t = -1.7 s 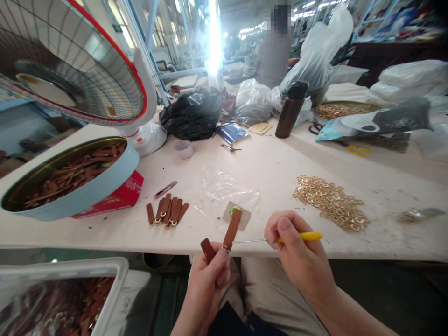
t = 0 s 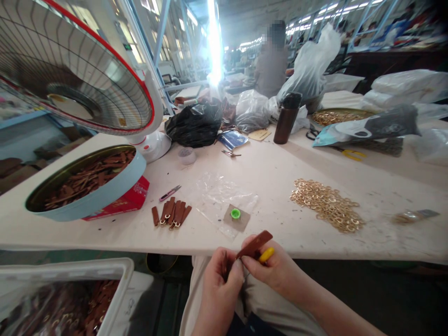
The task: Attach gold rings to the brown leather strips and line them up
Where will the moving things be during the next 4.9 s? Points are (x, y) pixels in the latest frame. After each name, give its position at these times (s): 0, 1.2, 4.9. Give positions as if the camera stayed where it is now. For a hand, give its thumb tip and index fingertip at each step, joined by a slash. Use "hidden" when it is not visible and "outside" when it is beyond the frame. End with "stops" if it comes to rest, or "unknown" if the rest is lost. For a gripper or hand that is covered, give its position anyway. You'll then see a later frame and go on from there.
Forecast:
brown leather strip with gold ring: (253, 245) (262, 251) hidden
yellow-handled awl: (264, 257) (271, 263) hidden

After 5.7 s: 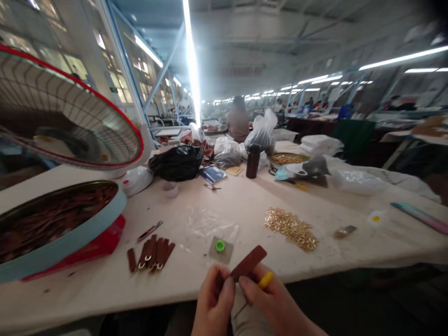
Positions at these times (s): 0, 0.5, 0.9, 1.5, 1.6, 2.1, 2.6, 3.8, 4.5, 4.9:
brown leather strip with gold ring: (248, 264) (248, 274) (258, 287) (242, 286) (236, 279) (232, 272) (233, 267) (249, 273) (248, 278) (244, 279)
brown leather strip: hidden (221, 301) (235, 323) (219, 322) (213, 306) (213, 296) (219, 285) (224, 293) (222, 300) (220, 305)
yellow-handled awl: (263, 283) (260, 291) (274, 310) (259, 305) (258, 299) (249, 291) (256, 282) (271, 288) (260, 291) (253, 292)
left hand: (232, 277)/(228, 289) (233, 289)/(230, 299) (245, 323)/(240, 327) (234, 312)/(229, 321) (228, 302)/(224, 312) (228, 290)/(222, 301) (235, 287)/(232, 292) (247, 298)/(240, 299) (237, 297)/(233, 308) (232, 299)/(227, 311)
right hand: (234, 282)/(230, 283) (234, 291)/(237, 299) (247, 312)/(245, 317) (234, 307)/(234, 317) (232, 299)/(229, 308) (224, 293)/(221, 295) (234, 278)/(239, 292) (245, 284)/(238, 288) (236, 293)/(241, 306) (230, 295)/(239, 307)

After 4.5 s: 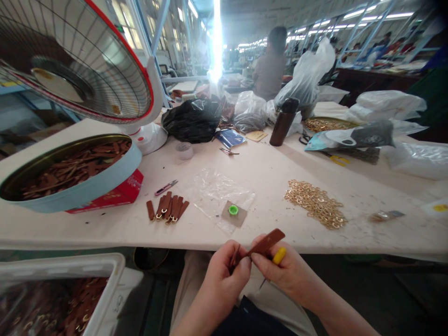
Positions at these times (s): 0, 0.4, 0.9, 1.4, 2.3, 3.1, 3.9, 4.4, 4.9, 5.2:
brown leather strip with gold ring: (265, 244) (259, 244) (260, 244) (252, 233) (221, 222) (216, 224) (214, 225) (215, 226) (215, 228) (229, 223)
brown leather strip: (234, 258) (231, 262) (232, 259) (227, 250) (202, 235) (197, 237) (195, 238) (197, 239) (198, 240) (211, 234)
yellow-handled awl: (277, 258) (270, 257) (270, 254) (270, 245) (282, 232) (254, 217) (254, 220) (251, 210) (253, 213) (255, 216)
left hand: (251, 259)/(245, 267) (245, 259)/(238, 268) (243, 258)/(237, 267) (239, 249)/(236, 256) (217, 233)/(212, 238) (211, 232)/(209, 243) (210, 234)/(205, 243) unknown
right hand: (249, 255)/(254, 267) (243, 255)/(251, 266) (244, 257)/(248, 259) (246, 246)/(247, 248) (272, 228)/(267, 228) (250, 234)/(250, 223) (254, 236)/(249, 227) (250, 223)/(246, 215) (256, 221)/(252, 212) (274, 210)/(269, 204)

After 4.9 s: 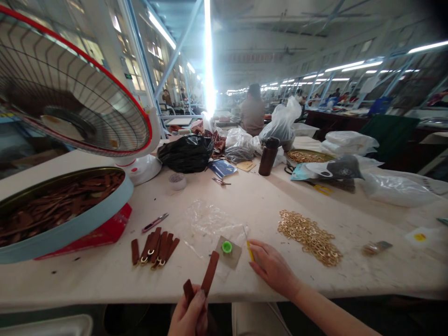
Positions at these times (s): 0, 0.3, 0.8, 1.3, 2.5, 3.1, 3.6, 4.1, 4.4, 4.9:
brown leather strip with gold ring: (209, 274) (224, 268) (234, 260) (218, 258) (184, 252) (192, 249) (194, 253) (205, 258) (208, 266) (214, 271)
brown leather strip: (189, 293) (205, 284) (214, 277) (199, 278) (163, 273) (166, 277) (165, 285) (177, 292) (177, 296) (183, 297)
left hand: (205, 287)/(201, 300) (218, 278)/(215, 292) (228, 272)/(227, 284) (213, 270)/(209, 284) (173, 263)/(177, 270) (184, 264)/(184, 261) (185, 268)/(183, 265) (192, 276)/(190, 273) (191, 280)/(191, 280) (195, 282)/(195, 283)
right hand: (253, 262)/(248, 250) (270, 248)/(265, 240) (266, 251)/(263, 241) (267, 254)/(263, 244) (264, 255)/(261, 247) stops

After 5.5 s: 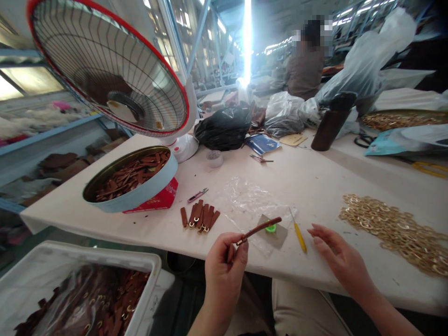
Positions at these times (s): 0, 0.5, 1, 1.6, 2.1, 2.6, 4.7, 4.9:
brown leather strip with gold ring: (258, 230) (255, 226) (264, 237) (310, 295) (306, 297) (293, 284) hidden (304, 233)
brown leather strip: (230, 255) (228, 250) (228, 259) (262, 294) (266, 291) (261, 278) (192, 192) (196, 197)
pink thread snips: (198, 195) (198, 195) (198, 195) (198, 195) (198, 195) (198, 195) (197, 190) (214, 187)
left hand: (243, 244)/(243, 242) (240, 241)/(240, 239) (245, 249)/(242, 246) (285, 294)/(285, 291) (280, 294)/(285, 294) (268, 285)/(274, 287) (196, 192)/(192, 194) (208, 193)/(207, 197)
right hand: (316, 239)/(313, 229) (315, 238)/(313, 229) (321, 237)/(320, 225) (301, 293)/(293, 289) (296, 294)/(293, 307) (282, 280)/(278, 288) unknown

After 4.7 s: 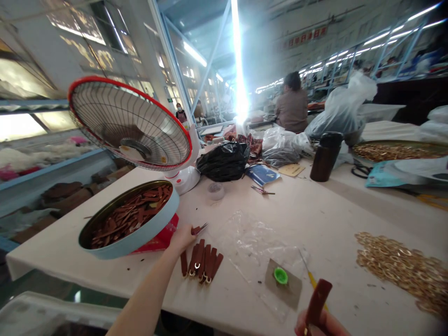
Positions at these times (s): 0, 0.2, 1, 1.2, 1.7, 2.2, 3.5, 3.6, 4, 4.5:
brown leather strip with gold ring: hidden (325, 302) outside outside outside outside outside outside outside (344, 327)
brown leather strip: (195, 231) (199, 239) outside outside outside outside outside outside outside outside
pink thread snips: (200, 230) (218, 230) outside outside outside outside outside outside outside outside
left hand: (199, 230)/(195, 234) (212, 237)/(211, 241) outside outside outside outside outside outside outside outside

